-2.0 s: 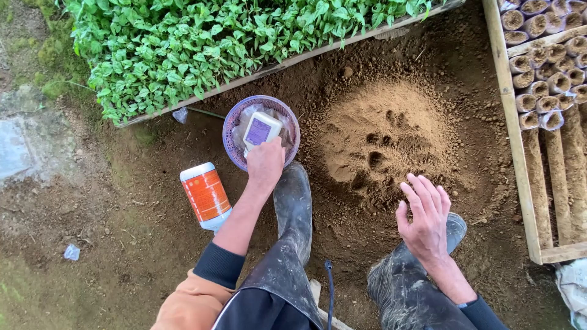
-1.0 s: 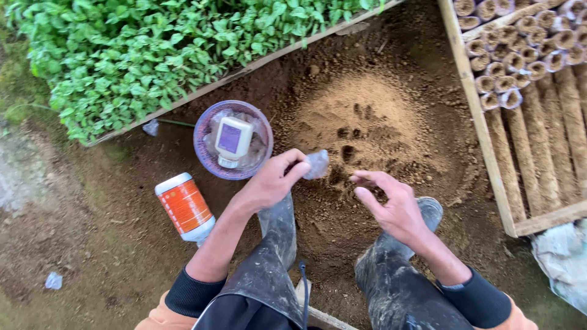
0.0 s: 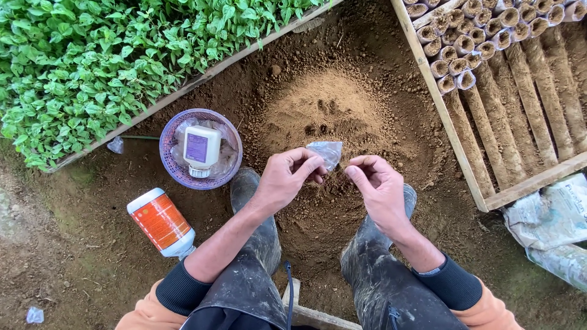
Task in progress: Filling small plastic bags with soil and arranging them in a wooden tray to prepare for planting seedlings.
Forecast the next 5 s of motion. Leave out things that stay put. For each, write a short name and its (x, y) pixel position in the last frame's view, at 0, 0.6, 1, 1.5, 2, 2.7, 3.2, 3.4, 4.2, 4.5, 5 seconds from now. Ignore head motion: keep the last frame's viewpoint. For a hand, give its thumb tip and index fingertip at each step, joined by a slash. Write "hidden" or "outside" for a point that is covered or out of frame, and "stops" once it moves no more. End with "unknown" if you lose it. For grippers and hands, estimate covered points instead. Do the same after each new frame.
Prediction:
small clear plastic seedling bag: (326, 154) (341, 164) (348, 182) (339, 177) (335, 172) (334, 171) (325, 178) (331, 180) (307, 178) (295, 185) (322, 162)
left hand: (320, 159)/(324, 168) (322, 161)/(329, 168) (336, 177)/(347, 167) (334, 175)/(330, 177) (330, 168)/(325, 171) (311, 149)/(326, 157) (315, 158)/(326, 151) (324, 168)/(331, 153) (320, 215)/(322, 190) (310, 223)/(290, 205) (345, 199)/(330, 173)
right hand: (351, 168)/(351, 163) (350, 174)/(346, 179) (343, 180)/(341, 182) (342, 177)/(333, 174) (353, 169)/(347, 181) (351, 172)/(348, 184) (342, 177)/(345, 187) (342, 178)/(344, 187) (339, 177)/(340, 157) (321, 174)/(319, 147) (324, 170)/(326, 150)

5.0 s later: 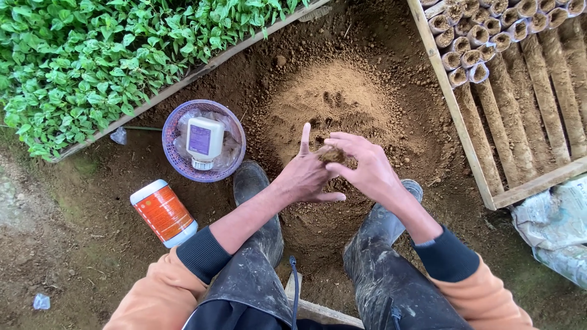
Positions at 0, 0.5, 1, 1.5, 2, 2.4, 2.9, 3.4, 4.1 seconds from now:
small clear plastic seedling bag: (325, 156) (323, 153) (321, 152) (320, 153) (318, 152) (298, 144) (298, 148) (314, 154) (317, 150)
left hand: (348, 194)/(332, 168) (339, 190)/(325, 171) (334, 190)/(318, 173) (333, 195)/(313, 177) (330, 193)/(305, 177) (295, 173)/(295, 169) (296, 173)/(298, 169) (309, 178)/(309, 172) (315, 175)/(311, 167)
right hand: (327, 164)/(329, 143) (346, 159)/(342, 146) (338, 179)/(349, 143) (328, 165)/(333, 151) (337, 167)/(333, 151) (325, 218)/(304, 201) (319, 176)/(317, 160) (337, 140)/(334, 133) (334, 164)/(325, 139)

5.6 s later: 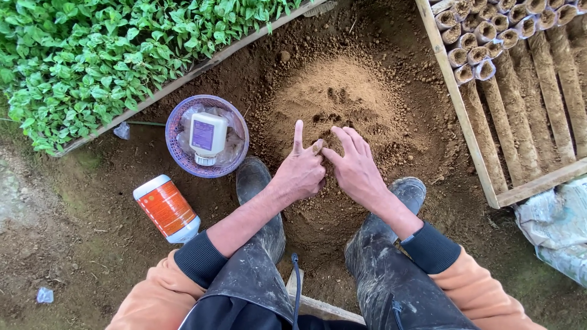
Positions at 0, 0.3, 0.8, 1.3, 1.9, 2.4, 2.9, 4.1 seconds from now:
right hand: (340, 160)/(327, 150) (339, 163)/(330, 141) (339, 162)/(327, 151) (346, 158)/(336, 142) (331, 169)/(320, 154) (353, 178)/(362, 148) (329, 168)/(327, 150) (365, 139)/(370, 119)

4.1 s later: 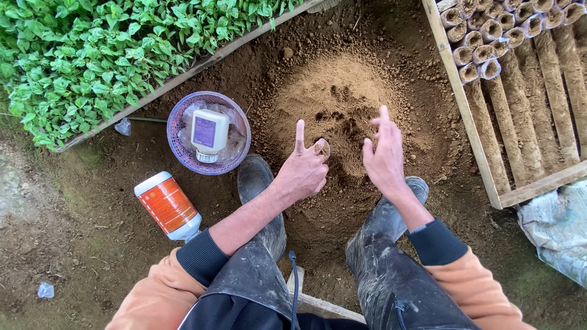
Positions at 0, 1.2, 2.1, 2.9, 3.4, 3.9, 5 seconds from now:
small clear plastic seedling bag: (321, 149) (321, 148) (324, 155) (319, 163) (306, 153) (330, 156) (339, 172)
left hand: (318, 169)/(315, 166) (317, 173)/(313, 165) (313, 134)/(330, 151) (321, 141)/(335, 157) (304, 134)/(314, 144) (331, 136)/(342, 149) (347, 149)/(341, 179)
right hand: (368, 136)/(374, 116) (348, 155)/(324, 150) (331, 162)/(330, 159) (316, 184)/(316, 157) (345, 153)/(338, 149) (349, 153)/(339, 143) (339, 183)/(345, 179)

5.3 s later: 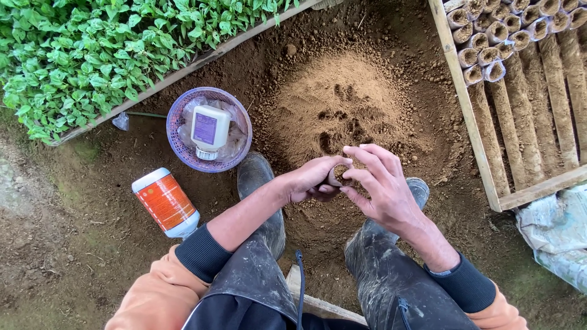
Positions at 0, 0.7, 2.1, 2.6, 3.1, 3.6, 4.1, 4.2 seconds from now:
small clear plastic seedling bag: (338, 174) (334, 171) (337, 158) (337, 167) (333, 164) (316, 149) (334, 158) (333, 158)
left hand: (349, 158)/(339, 179) (343, 151)/(343, 164) (341, 139)/(351, 152) (343, 146)/(350, 159) (338, 145)/(346, 159) (316, 133)/(325, 143) (334, 138)/(347, 154) (336, 138)/(346, 152)
right hand: (342, 186)/(346, 175) (334, 196)/(327, 168) (340, 175)/(356, 137) (330, 189)/(328, 158) (331, 190)/(329, 156) (345, 163)/(337, 159) (335, 172)/(355, 140) (329, 179)/(339, 147)

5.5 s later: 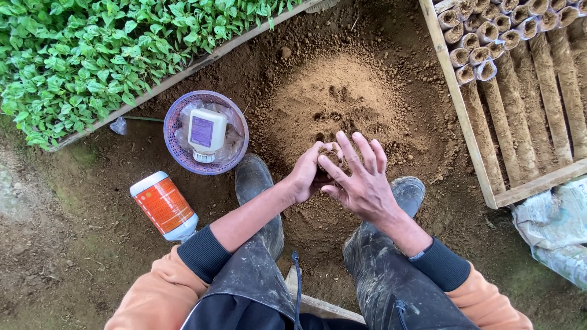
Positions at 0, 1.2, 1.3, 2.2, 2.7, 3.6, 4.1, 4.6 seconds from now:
small clear plastic seedling bag: (327, 163) (331, 166) (335, 168) (508, 54) (502, 57) (505, 57) (506, 49) (506, 49)
left hand: (329, 145)/(339, 157) (314, 132)/(346, 135) (318, 133)/(348, 140) (312, 166)/(320, 167) (298, 168)/(310, 167) (294, 165)/(306, 165) (308, 175)/(313, 169) (305, 134)/(333, 147)
right hand: (323, 187)/(319, 155) (330, 179)/(332, 147) (333, 179)/(334, 153) (494, 53)/(502, 49) (501, 60)/(506, 50) (519, 56)/(512, 53) (502, 75)/(499, 81) (341, 183)/(346, 152)

